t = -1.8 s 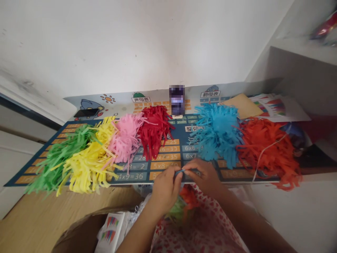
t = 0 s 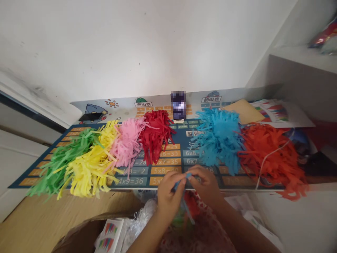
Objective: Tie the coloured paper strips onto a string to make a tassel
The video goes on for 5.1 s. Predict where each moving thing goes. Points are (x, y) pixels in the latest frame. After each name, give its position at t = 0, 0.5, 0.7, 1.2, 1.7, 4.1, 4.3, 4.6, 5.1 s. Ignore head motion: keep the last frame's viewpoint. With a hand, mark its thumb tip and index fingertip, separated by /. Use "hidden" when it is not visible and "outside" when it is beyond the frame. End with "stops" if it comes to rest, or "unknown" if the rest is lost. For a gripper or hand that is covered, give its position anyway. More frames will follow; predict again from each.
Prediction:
blue paper tassel: (182, 197) (186, 198) (188, 201) (182, 205) (186, 198) (171, 199) (171, 197) (175, 200) (183, 207)
white string: (264, 159) (264, 159) (265, 154) (258, 154) hidden hidden hidden hidden (261, 159)
left hand: (183, 179)/(187, 177) (193, 182)/(194, 183) (200, 186)/(202, 185) (196, 191)/(197, 191) (186, 177)/(186, 175) (198, 212)/(199, 214) (197, 211)/(198, 212) unknown
right hand: (190, 175)/(186, 178) (210, 169)/(208, 168) (292, 127)/(284, 130) (285, 118)/(293, 119) unknown

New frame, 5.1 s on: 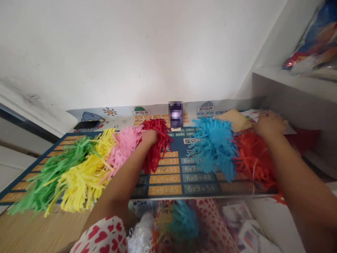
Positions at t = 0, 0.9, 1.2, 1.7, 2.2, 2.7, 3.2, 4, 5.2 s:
white string: (254, 165) (260, 160) stops
left hand: (160, 135)/(158, 133) (159, 135)/(157, 133) (160, 134)/(159, 132) (153, 132)/(151, 134) (150, 137)/(151, 139) (153, 133)/(151, 136) (158, 133)/(153, 136) (159, 133)/(155, 135) (140, 128)/(141, 127)
right hand: (250, 114)/(262, 116) (222, 174)/(219, 166) (216, 179)/(212, 172) (171, 152)/(169, 148) (155, 133)/(158, 140) (156, 138)/(156, 141) (155, 139)/(156, 142) (155, 139)/(155, 143) (147, 141)/(152, 141)

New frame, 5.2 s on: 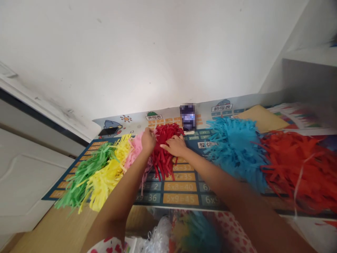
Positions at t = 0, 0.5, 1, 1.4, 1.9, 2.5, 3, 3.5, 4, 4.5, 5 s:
red fringed paper sheet: (163, 142) (162, 137) (125, 114) (150, 135) (200, 178) (200, 186) (196, 184) (196, 185) (198, 184) (196, 179) (195, 179)
left hand: (152, 133)/(154, 131) (158, 129)/(155, 128) (102, 89)/(105, 93) (154, 124)/(150, 126) (196, 196)/(205, 187) (189, 202)/(195, 196) (185, 181)/(183, 182) (185, 182)/(182, 183) (192, 193)/(191, 192) (188, 187)/(189, 186) (184, 180)/(184, 183)
right hand: (160, 145)/(165, 145) (164, 148)/(167, 145) (165, 150)/(168, 146) (154, 151)/(150, 143) unknown

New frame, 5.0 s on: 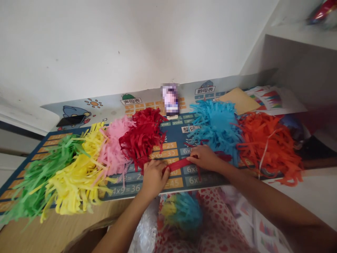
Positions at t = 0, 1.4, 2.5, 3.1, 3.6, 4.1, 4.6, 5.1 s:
red fringed paper sheet: (179, 164) (179, 163) (178, 165) (177, 163) (178, 165) (178, 165) (180, 165) (184, 196)
left hand: (168, 167)/(168, 170) (171, 168)/(172, 168) (167, 166)/(167, 165) (172, 165)/(172, 165) (168, 169)/(168, 171) (168, 168)/(169, 168) (178, 168)/(178, 166) (176, 191)/(184, 187)
right hand: (187, 158)/(194, 162) (186, 163)/(187, 163) (188, 160)/(189, 160) (181, 161)/(183, 161) (188, 162)/(191, 162) (187, 160)/(189, 161) (182, 165)/(185, 165) (181, 191)/(183, 191)

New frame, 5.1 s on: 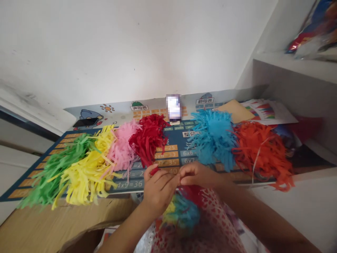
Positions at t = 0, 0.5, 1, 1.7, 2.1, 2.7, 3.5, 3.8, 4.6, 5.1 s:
red fringed paper sheet: (182, 185) (175, 186) (169, 181) (133, 178) (149, 181) (167, 169) (180, 163) (177, 168) (171, 177) (172, 177)
left hand: (175, 180)/(182, 177) (170, 179)/(174, 180) (166, 176)/(169, 177) (119, 165)/(120, 168) (144, 169)/(146, 169) (172, 158)/(175, 158) (179, 164)/(182, 166) (180, 168)/(179, 164) (174, 165)/(174, 168) (176, 165)/(175, 168)
right hand: (179, 180)/(181, 183) (171, 177)/(172, 174) (165, 172)/(166, 175) (176, 111)/(178, 106) (189, 125)/(189, 126) (189, 131)/(191, 129) (183, 162)/(183, 161) (181, 165)/(180, 162) (178, 165)/(176, 167) (180, 165)/(177, 166)

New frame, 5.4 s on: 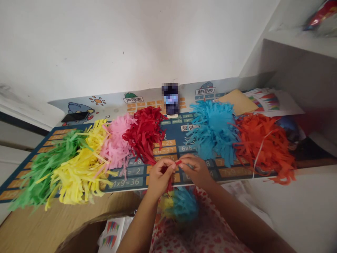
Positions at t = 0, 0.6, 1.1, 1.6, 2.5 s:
white string: (261, 144) (261, 144) (257, 153) (250, 155) (243, 150)
red fringed paper sheet: (171, 177) (175, 180) (173, 185) (180, 189) (159, 188)
left hand: (175, 164)/(175, 166) (175, 168)/(175, 168) (174, 169)/(174, 169) (185, 178)/(189, 179) (160, 171)/(165, 172)
right hand: (180, 163)/(176, 166) (192, 161)/(188, 158) (262, 131)/(269, 135) (201, 162)/(198, 163) (214, 142)/(213, 147)

